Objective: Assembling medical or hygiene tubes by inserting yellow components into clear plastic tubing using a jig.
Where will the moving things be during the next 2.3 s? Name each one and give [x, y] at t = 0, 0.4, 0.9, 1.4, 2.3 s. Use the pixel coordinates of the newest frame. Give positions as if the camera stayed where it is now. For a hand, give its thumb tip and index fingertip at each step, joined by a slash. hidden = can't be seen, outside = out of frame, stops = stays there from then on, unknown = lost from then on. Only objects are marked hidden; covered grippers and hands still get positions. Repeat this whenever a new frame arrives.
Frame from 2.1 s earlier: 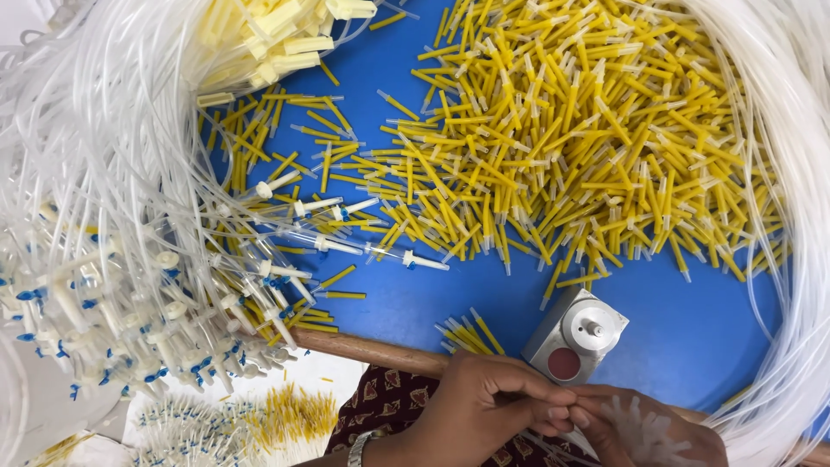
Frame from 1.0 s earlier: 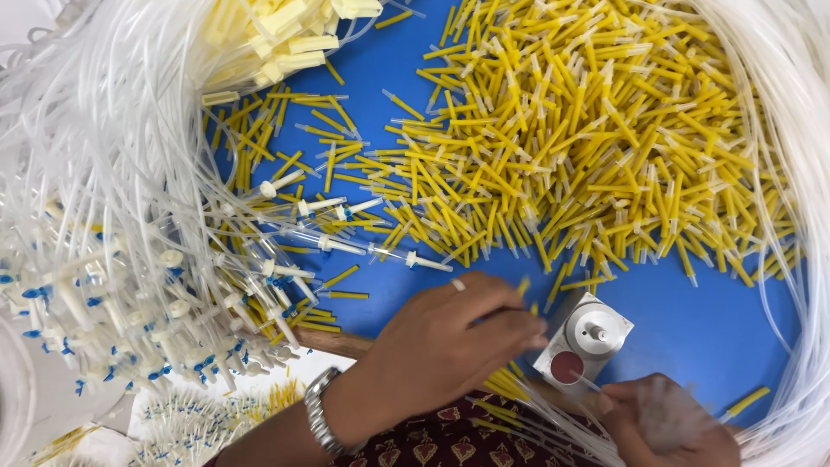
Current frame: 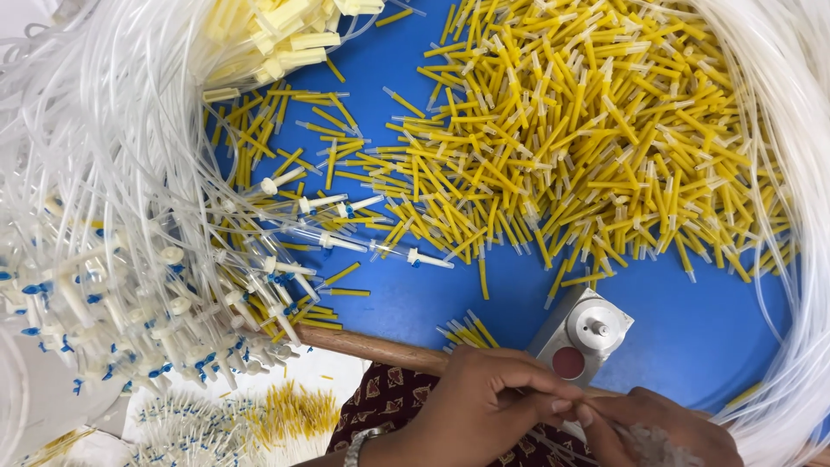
bundle of clear plastic tubes: [661, 448] [657, 426] [648, 427] [645, 439] [680, 441]
yellow sleeve with clear tip: [482, 275] [482, 275] [482, 275] [512, 321] [573, 412]
left hand: [564, 404]/[575, 396] [558, 412]/[567, 403] [521, 379]/[520, 356] [498, 337]/[512, 320] [558, 410]/[577, 404]
right hand: [590, 405]/[595, 395] [575, 412]/[582, 401] [578, 397]/[577, 393] [577, 398]/[583, 393] [593, 416]/[591, 400]

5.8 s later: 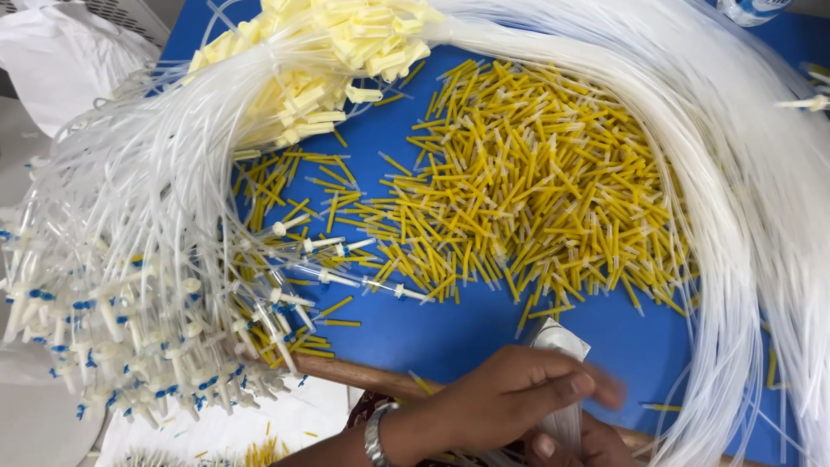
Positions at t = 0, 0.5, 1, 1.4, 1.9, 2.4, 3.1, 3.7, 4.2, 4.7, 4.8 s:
bundle of clear plastic tubes: [563, 418] [573, 401] [564, 395] [572, 385] [573, 391] [566, 389] [559, 391] [562, 396] [581, 439] [601, 398] [593, 377]
left hand: [599, 395]/[614, 424] [561, 413]/[561, 383] [558, 378]/[534, 362] [572, 422]/[570, 389] [552, 384]/[534, 366] [542, 393]/[541, 362] [535, 390]/[537, 373] [540, 390]/[535, 377] [593, 428]/[597, 406] [486, 274]/[466, 214] [477, 213]/[452, 149]
right hand: [543, 436]/[531, 414] [547, 420]/[541, 381] [542, 424]/[536, 398] [552, 417]/[540, 383] [548, 418]/[538, 386] [540, 410]/[535, 387] [530, 411]/[524, 372] [535, 417]/[525, 386] unknown

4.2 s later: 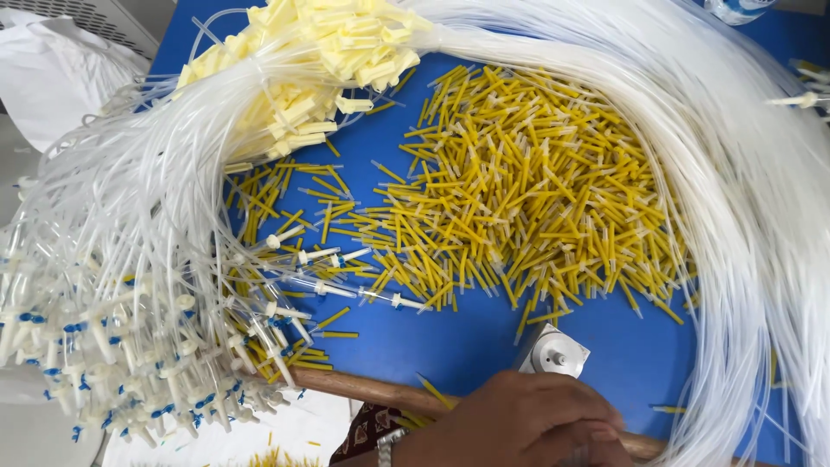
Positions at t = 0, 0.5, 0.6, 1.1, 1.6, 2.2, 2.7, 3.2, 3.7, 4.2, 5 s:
bundle of clear plastic tubes: [584, 451] [603, 403] [594, 382] [617, 390] [582, 407] [642, 445] [617, 439] [611, 437] [623, 418] [617, 424] [643, 448]
left hand: [595, 440]/[598, 417] [484, 284]/[462, 225] [473, 223]/[446, 160] [488, 321]/[480, 279] [477, 371]/[465, 366] [529, 428]/[544, 418] [534, 423]/[542, 415] [536, 423]/[539, 412] [487, 399]/[485, 389] [483, 360]/[489, 351] [533, 426]/[548, 420]

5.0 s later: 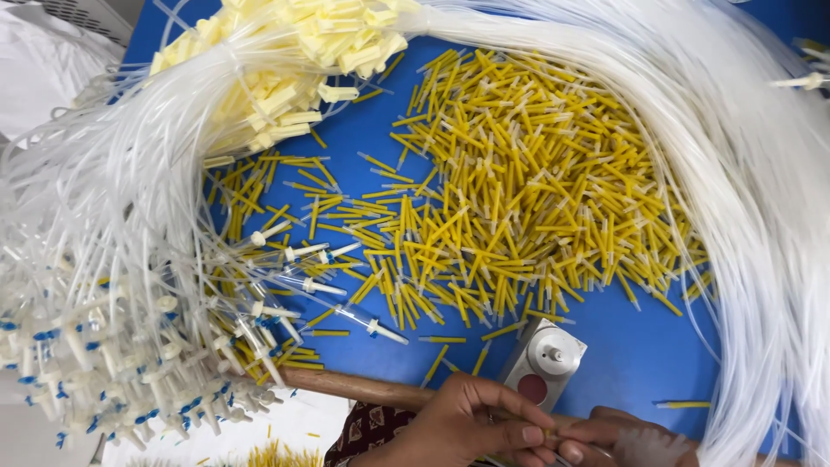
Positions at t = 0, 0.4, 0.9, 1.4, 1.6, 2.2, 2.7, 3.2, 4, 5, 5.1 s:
bundle of clear plastic tubes: [646, 446] [627, 440] [644, 433] [613, 427] [610, 431] [659, 450] [645, 448] [613, 432] [581, 422] [623, 436] [631, 436]
yellow sleeve with clear tip: [434, 365] [434, 365] [434, 365] [448, 368] [511, 417] [552, 445] [555, 445] hidden hidden hidden hidden
yellow sleeve with clear tip: [445, 340] [445, 340] [445, 340] [445, 340] [445, 340] [445, 340] [445, 340] [445, 340] [509, 399] [547, 418] [551, 420]
left hand: [530, 431]/[545, 424] [539, 432]/[549, 422] [499, 434]/[501, 423] [438, 376]/[437, 371] [488, 413]/[495, 397] [536, 439]/[549, 433] [540, 444]/[553, 436] [517, 436]/[522, 427] [490, 410]/[501, 394] [538, 432]/[550, 424] [537, 425]/[547, 415]
right hand: [566, 455]/[539, 429] [557, 436]/[543, 430] [599, 424]/[591, 415] [573, 425]/[586, 419] [580, 430]/[575, 412] [572, 445]/[573, 441] [564, 450]/[539, 435] [572, 442]/[559, 436] [561, 417]/[560, 411] [553, 434]/[548, 447] [555, 432]/[548, 441]

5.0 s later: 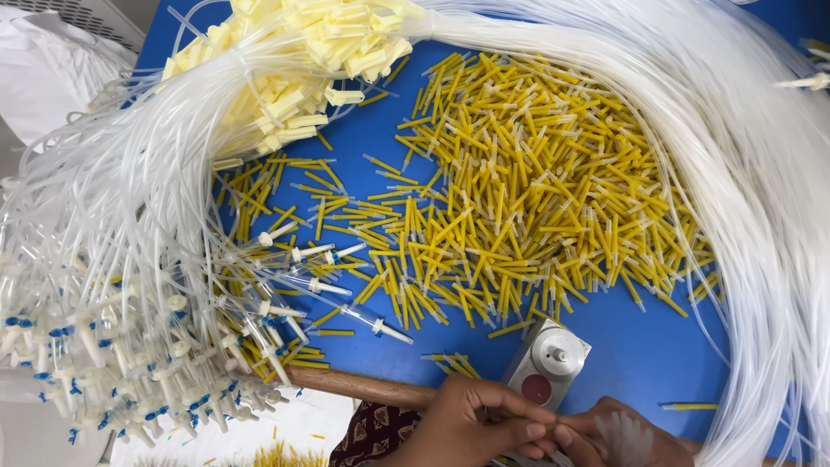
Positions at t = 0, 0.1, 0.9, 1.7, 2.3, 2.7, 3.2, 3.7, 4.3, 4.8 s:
bundle of clear plastic tubes: [625, 436] [633, 436] [617, 420] [651, 443] [613, 433] [615, 428] [595, 421] [652, 449] [614, 446] [645, 432]
yellow sleeve with clear tip: hidden hidden [450, 364] [555, 434] hidden hidden hidden hidden hidden hidden
yellow sleeve with clear tip: hidden hidden hidden hidden hidden hidden [506, 378] [539, 422] hidden hidden
left hand: [539, 430]/[551, 423] [538, 423]/[549, 414] [433, 367]/[438, 361] [536, 427]/[552, 423] [536, 426]/[542, 419] [501, 349]/[500, 340] [504, 389]/[499, 369] [526, 420]/[535, 415] [540, 425]/[551, 418] [509, 401]/[509, 393]
right hand: [555, 433]/[550, 446] [557, 431]/[550, 440] [570, 424]/[579, 413] [574, 450]/[558, 443] [559, 433]/[562, 431] [567, 422]/[571, 412] [565, 415]/[569, 406] [579, 437]/[582, 425] [562, 432]/[554, 420] [595, 418]/[583, 416]

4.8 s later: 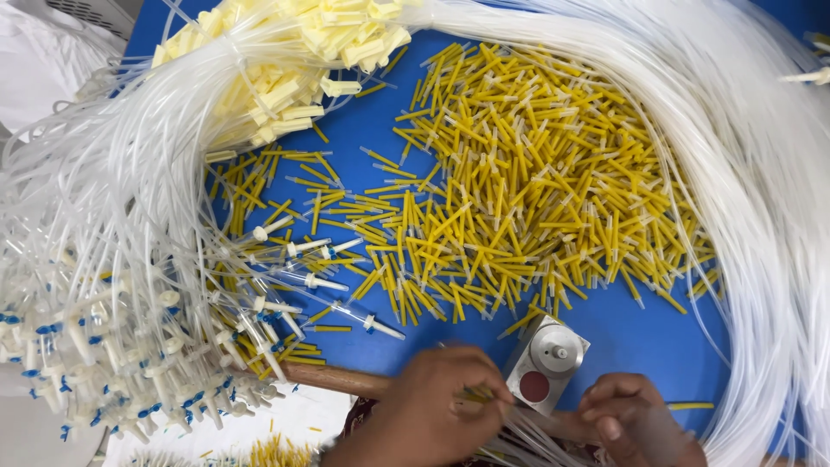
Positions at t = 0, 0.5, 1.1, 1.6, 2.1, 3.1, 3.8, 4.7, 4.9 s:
bundle of clear plastic tubes: [648, 433] [622, 419] [657, 442] [645, 435] [632, 425] [640, 419] [646, 438] [664, 459] [662, 457]
yellow sleeve with clear tip: hidden [511, 337] [554, 424] hidden hidden hidden hidden hidden hidden
yellow sleeve with clear tip: hidden hidden hidden hidden hidden [481, 368] [506, 384] [550, 423] [553, 438]
left hand: [511, 402]/[510, 394] [492, 347]/[489, 339] [537, 420]/[553, 415] [549, 416]/[557, 405] [505, 398]/[511, 390] [461, 369]/[475, 355] [511, 392]/[518, 381] [536, 421]/[546, 417] [538, 432]/[555, 431]
right hand: [598, 418]/[584, 415] [575, 416]/[583, 408] [575, 433]/[569, 417] [574, 416]/[573, 411] [580, 416]/[569, 411] [592, 409]/[586, 401] [581, 419]/[584, 412] [575, 454]/[558, 445] [573, 454]/[566, 462]

